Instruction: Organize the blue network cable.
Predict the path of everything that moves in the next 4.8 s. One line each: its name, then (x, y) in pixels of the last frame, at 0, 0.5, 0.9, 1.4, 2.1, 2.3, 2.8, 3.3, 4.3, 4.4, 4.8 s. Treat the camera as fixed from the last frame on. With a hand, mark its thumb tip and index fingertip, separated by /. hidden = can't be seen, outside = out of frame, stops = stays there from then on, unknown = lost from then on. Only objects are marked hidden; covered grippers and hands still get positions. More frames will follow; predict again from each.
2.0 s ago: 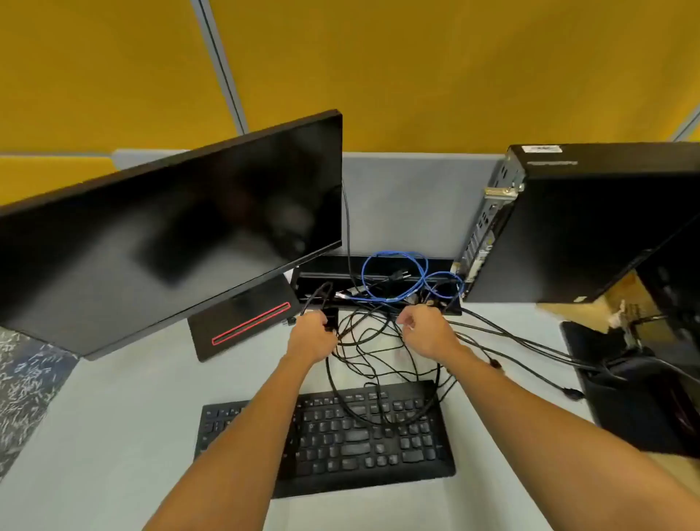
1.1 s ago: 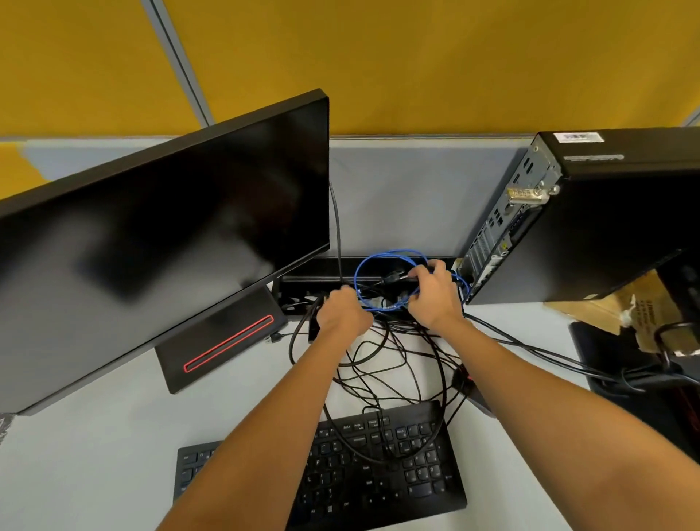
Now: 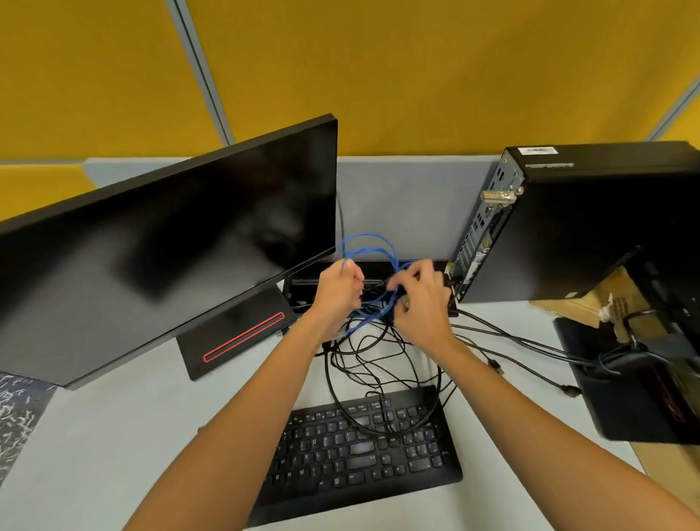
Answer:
blue network cable: (374, 274) (390, 284) (394, 283) (379, 283) (402, 285) (399, 292) (427, 278) (400, 273) (378, 303) (382, 295) (390, 299)
left hand: (350, 270)/(361, 281) (364, 278)/(378, 277) (382, 312)/(388, 298) (393, 305)/(411, 291) (353, 260)/(348, 252) (402, 239)/(390, 224) (388, 326)/(406, 296) (420, 265)/(391, 275) (392, 235)/(403, 260) (379, 239)/(393, 265) (328, 255)/(335, 273)
right hand: (403, 304)/(390, 288) (400, 312)/(396, 306) (390, 335)/(392, 326) (389, 323)/(399, 336) (469, 275)/(464, 285) (429, 284)/(425, 249) (437, 202)/(426, 222) (428, 245)/(421, 252) (377, 289)/(379, 292) (385, 288)/(388, 286) (445, 301)/(438, 305)

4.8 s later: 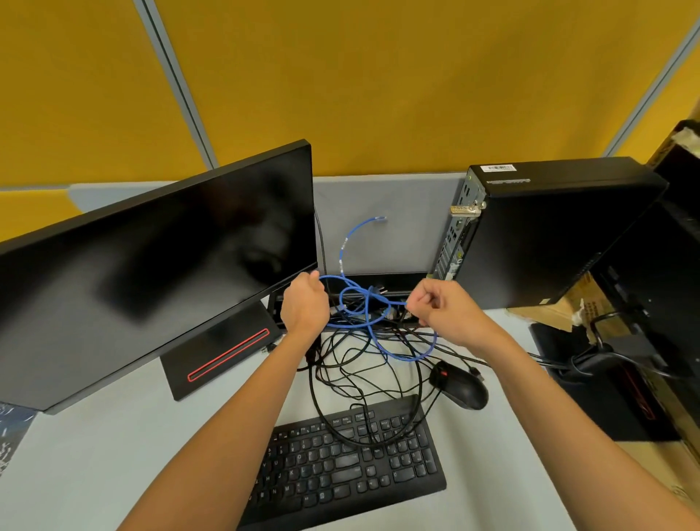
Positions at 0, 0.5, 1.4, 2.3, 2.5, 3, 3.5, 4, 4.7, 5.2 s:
blue network cable: (367, 311) (360, 335) (380, 348) (366, 341) (355, 330) (354, 338) (358, 339) (384, 310) (371, 306) (381, 289)
left hand: (308, 270)/(315, 288) (354, 304)/(352, 323) (373, 321)/(383, 309) (328, 293)/(342, 293) (327, 285)/(341, 285) (267, 318)/(268, 315) (328, 308)/(330, 297) (356, 306)/(374, 304) (336, 280)/(354, 279) (355, 197)/(344, 235)
right hand: (419, 311)/(411, 314) (383, 327)/(390, 329) (384, 331)/(392, 313) (441, 357)/(402, 329) (361, 364)/(349, 345) (428, 321)/(426, 340) (365, 376)/(363, 374) (404, 302)/(396, 295) (431, 331)/(401, 334) (430, 300)/(446, 320)

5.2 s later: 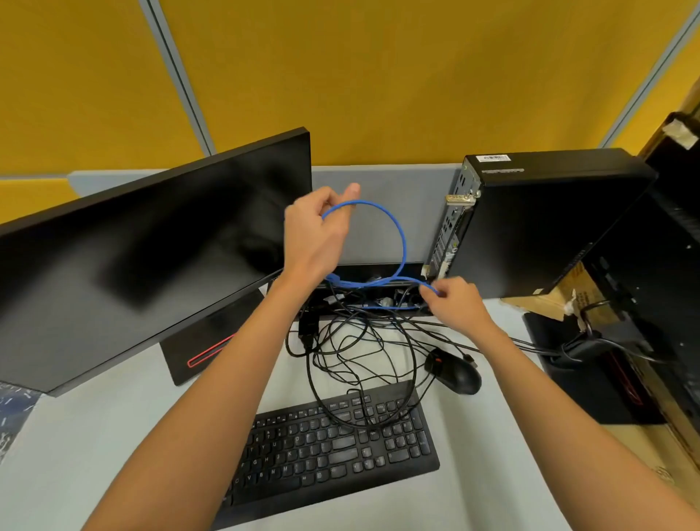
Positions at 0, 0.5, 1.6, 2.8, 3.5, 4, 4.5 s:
blue network cable: (377, 274) (373, 257) (375, 309) (379, 314) (392, 293) (374, 306) (386, 292)
left hand: (353, 182)/(342, 220) (370, 205)/(351, 220) (378, 302)/(368, 237) (368, 246)/(367, 283) (364, 267)/(368, 286) (331, 267)/(337, 279) (367, 268)/(379, 280)
right hand: (425, 287)/(440, 306) (383, 245)/(376, 259) (374, 329)/(364, 259) (410, 284)/(409, 279) (409, 312)/(401, 268) (418, 279)/(415, 306) (404, 295)/(400, 281)

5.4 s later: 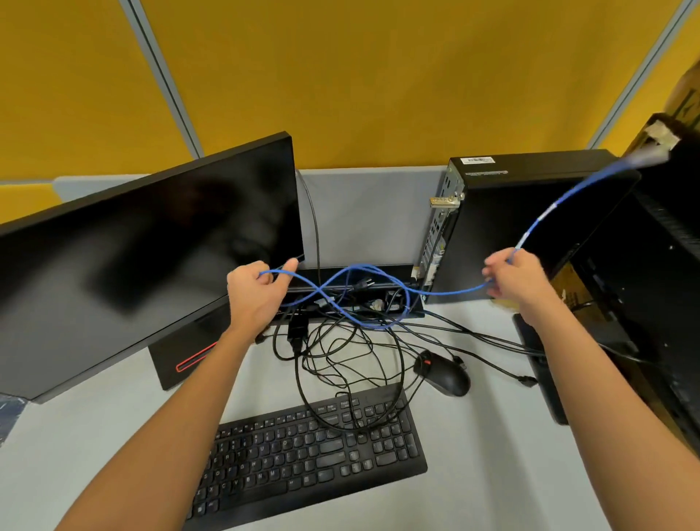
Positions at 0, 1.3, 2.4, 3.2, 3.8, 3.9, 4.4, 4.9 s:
blue network cable: (366, 289) (394, 275) (396, 313) (392, 346) (386, 328) (387, 324) (388, 325) (374, 308)
left hand: (295, 261)/(260, 287) (385, 257)/(386, 227) (395, 286)/(398, 304) (380, 296)/(389, 291) (397, 302)/(388, 308) (390, 288)/(381, 299) (372, 259)/(368, 272) (378, 274)/(376, 245)
right hand: (497, 267)/(486, 265) (383, 246)/(387, 270) (418, 281)/(410, 271) (423, 303)/(414, 281) (411, 290)/(410, 288) (413, 291)/(412, 290) (413, 276)/(399, 283) (371, 327)/(364, 306)

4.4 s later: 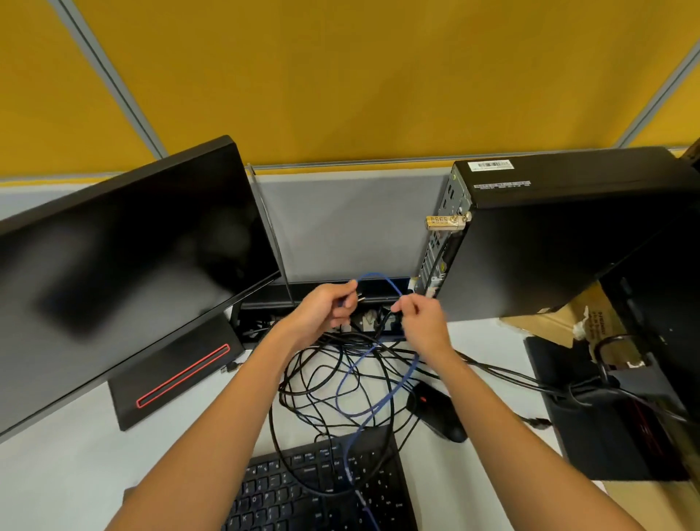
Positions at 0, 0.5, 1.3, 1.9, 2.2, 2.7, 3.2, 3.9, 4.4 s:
blue network cable: (374, 367) (356, 347) (347, 319) (359, 324) (359, 332) (346, 330) (332, 328) (344, 307) (340, 306)
left hand: (355, 285)/(349, 305) (363, 303)/(361, 267) (342, 290)/(365, 286) (375, 319)/(388, 285) (345, 327)/(331, 338) (340, 276)/(369, 297) (353, 295)/(335, 256) (361, 316)/(337, 343) (326, 273)/(362, 289)
right hand: (406, 301)/(390, 311) (351, 373)/(344, 344) (362, 331)/(363, 333) (368, 356)/(364, 354) (395, 349)/(392, 351) (368, 311)/(374, 319) (368, 407)/(353, 391) (376, 298)/(369, 299) (380, 324)/(374, 336)

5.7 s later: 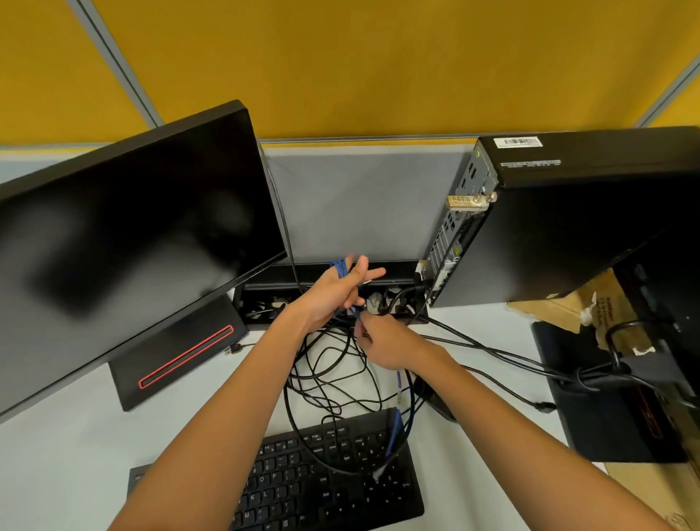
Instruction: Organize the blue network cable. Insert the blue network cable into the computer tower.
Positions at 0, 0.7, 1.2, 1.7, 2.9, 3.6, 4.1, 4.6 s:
blue network cable: (348, 287) (364, 304) (354, 290) (345, 287) (363, 271) (372, 260) (364, 271) (365, 269)
left hand: (368, 257)/(376, 262) (386, 299)/(357, 337) (368, 308)/(336, 311) (358, 265)/(337, 293) (363, 230)/(353, 270) (371, 232)/(364, 246) (365, 250)/(365, 250) (359, 254)/(358, 255)
right hand: (359, 337)/(358, 335) (385, 323)/(381, 324) (367, 241)/(382, 229) (347, 272)/(330, 260) (373, 283)/(373, 255) (397, 258)/(386, 253) (421, 236)/(415, 230) (433, 244)/(416, 236)

